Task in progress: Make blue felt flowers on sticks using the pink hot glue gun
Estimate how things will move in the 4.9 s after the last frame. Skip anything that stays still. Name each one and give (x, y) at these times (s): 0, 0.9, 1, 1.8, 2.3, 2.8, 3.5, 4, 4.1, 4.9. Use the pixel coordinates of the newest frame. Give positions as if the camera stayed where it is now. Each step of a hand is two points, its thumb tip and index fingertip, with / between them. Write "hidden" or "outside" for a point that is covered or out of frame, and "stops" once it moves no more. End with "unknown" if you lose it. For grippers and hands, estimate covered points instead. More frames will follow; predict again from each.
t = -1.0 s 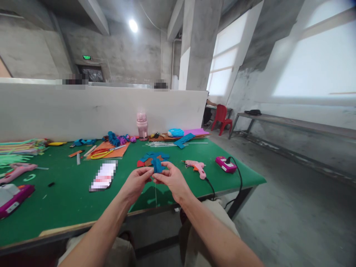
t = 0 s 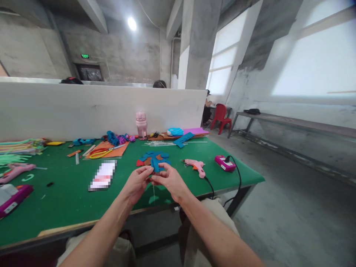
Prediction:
right hand: (152, 175)/(155, 167) (165, 162)/(162, 166) (159, 170)/(157, 173) (150, 181)/(149, 185) stops

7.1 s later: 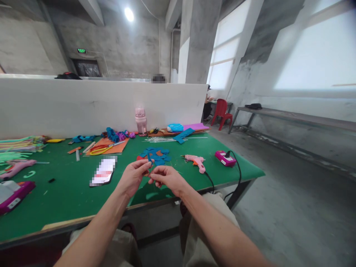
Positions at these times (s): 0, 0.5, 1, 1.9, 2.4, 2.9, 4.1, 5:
thin stick wrapped with blue felt: (150, 161) (149, 161) (151, 162) (161, 173) (161, 177) (162, 177) (162, 173) (159, 165)
left hand: (151, 163)/(152, 163) (152, 165)/(149, 167) (153, 167)/(152, 166) (161, 180)/(159, 183) (162, 183)/(161, 186) (162, 184)/(161, 186) (162, 181)/(161, 183) (162, 172)/(163, 172)
right hand: (151, 176)/(151, 177) (150, 177)/(149, 176) (152, 173)/(151, 176) (168, 168)/(164, 168) (166, 174)/(164, 175) (167, 174)/(166, 175) (171, 158)/(167, 160) (157, 168)/(156, 168)

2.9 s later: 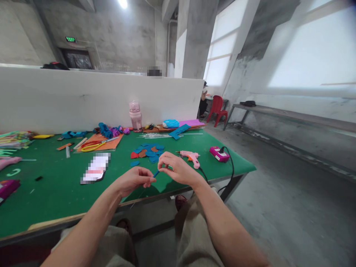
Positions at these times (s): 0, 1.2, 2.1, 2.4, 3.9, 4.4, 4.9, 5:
thin stick wrapped with blue felt: (156, 174) (156, 169) (152, 161) (153, 161) (141, 156) (140, 157) (147, 161) (150, 160)
left hand: (156, 180)/(155, 182) (155, 177)/(155, 179) (156, 168)/(157, 168) (157, 169)/(156, 169) (144, 161)/(146, 159) (142, 161)/(145, 162) (148, 164)/(150, 168) (152, 166)/(154, 171)
right hand: (161, 170)/(159, 171) (165, 154)/(161, 156) (151, 164)/(150, 164) (151, 163)/(151, 162) (146, 172)/(146, 174) (146, 173)/(146, 175) (158, 156)/(154, 159) (156, 159)/(150, 162)

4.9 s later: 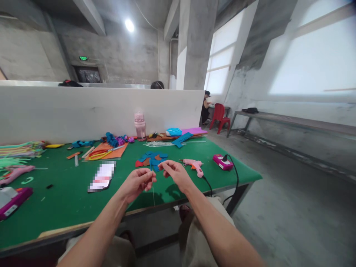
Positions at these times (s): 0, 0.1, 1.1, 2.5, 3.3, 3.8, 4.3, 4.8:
thin stick wrapped with blue felt: (152, 169) (155, 168) (154, 169) (153, 169) (151, 169) (148, 171) (144, 163) (133, 148)
left hand: (153, 172)/(154, 177) (156, 175)/(158, 179) (147, 169)/(149, 167) (156, 172)/(157, 171) (154, 174)/(154, 176) (152, 177)/(154, 177) (150, 172)/(152, 174) (148, 157)/(147, 158)
right hand: (162, 164)/(158, 167) (161, 167)/(155, 170) (158, 172)/(158, 176) (157, 171)/(157, 174) (155, 179)/(152, 181) (154, 183)/(151, 186) (153, 180)/(147, 184) (164, 161)/(163, 164)

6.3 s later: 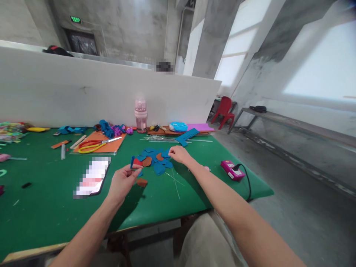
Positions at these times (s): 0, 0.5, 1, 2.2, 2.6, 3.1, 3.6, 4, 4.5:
thin stick wrapped with blue felt: (132, 163) (135, 164) (133, 168) (159, 190) stops
blue felt petal piece: (166, 155) (163, 157) (159, 174) (156, 198) stops
pink hot glue gun: (206, 168) (206, 168) (206, 168) (197, 169) (180, 190) (174, 191) (172, 193) stops
left hand: (143, 170)/(142, 170) (145, 171)/(144, 171) (156, 175)/(154, 176) (154, 190)/(154, 191) stops
right hand: (169, 154)/(170, 157) (169, 158)/(168, 160) (163, 181)/(164, 181) (201, 181)/(198, 178) (185, 201)/(178, 189) (179, 202)/(173, 190) (178, 205)/(172, 196) stops

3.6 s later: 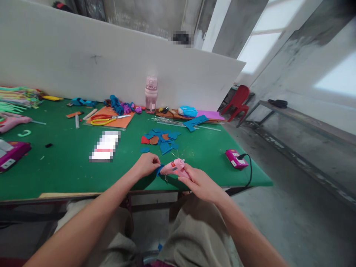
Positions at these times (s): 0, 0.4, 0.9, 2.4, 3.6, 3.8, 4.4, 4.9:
pink hot glue gun: (176, 168) (176, 167) (175, 167) (176, 167) (180, 165) (180, 165) (184, 164) (176, 167)
right hand: (181, 178)/(176, 170) (180, 178)/(176, 170) (180, 178)/(174, 169) (182, 177)/(179, 172) (186, 175)/(183, 172) (186, 175)/(183, 172) (188, 173)/(184, 165) (180, 177)/(177, 171)

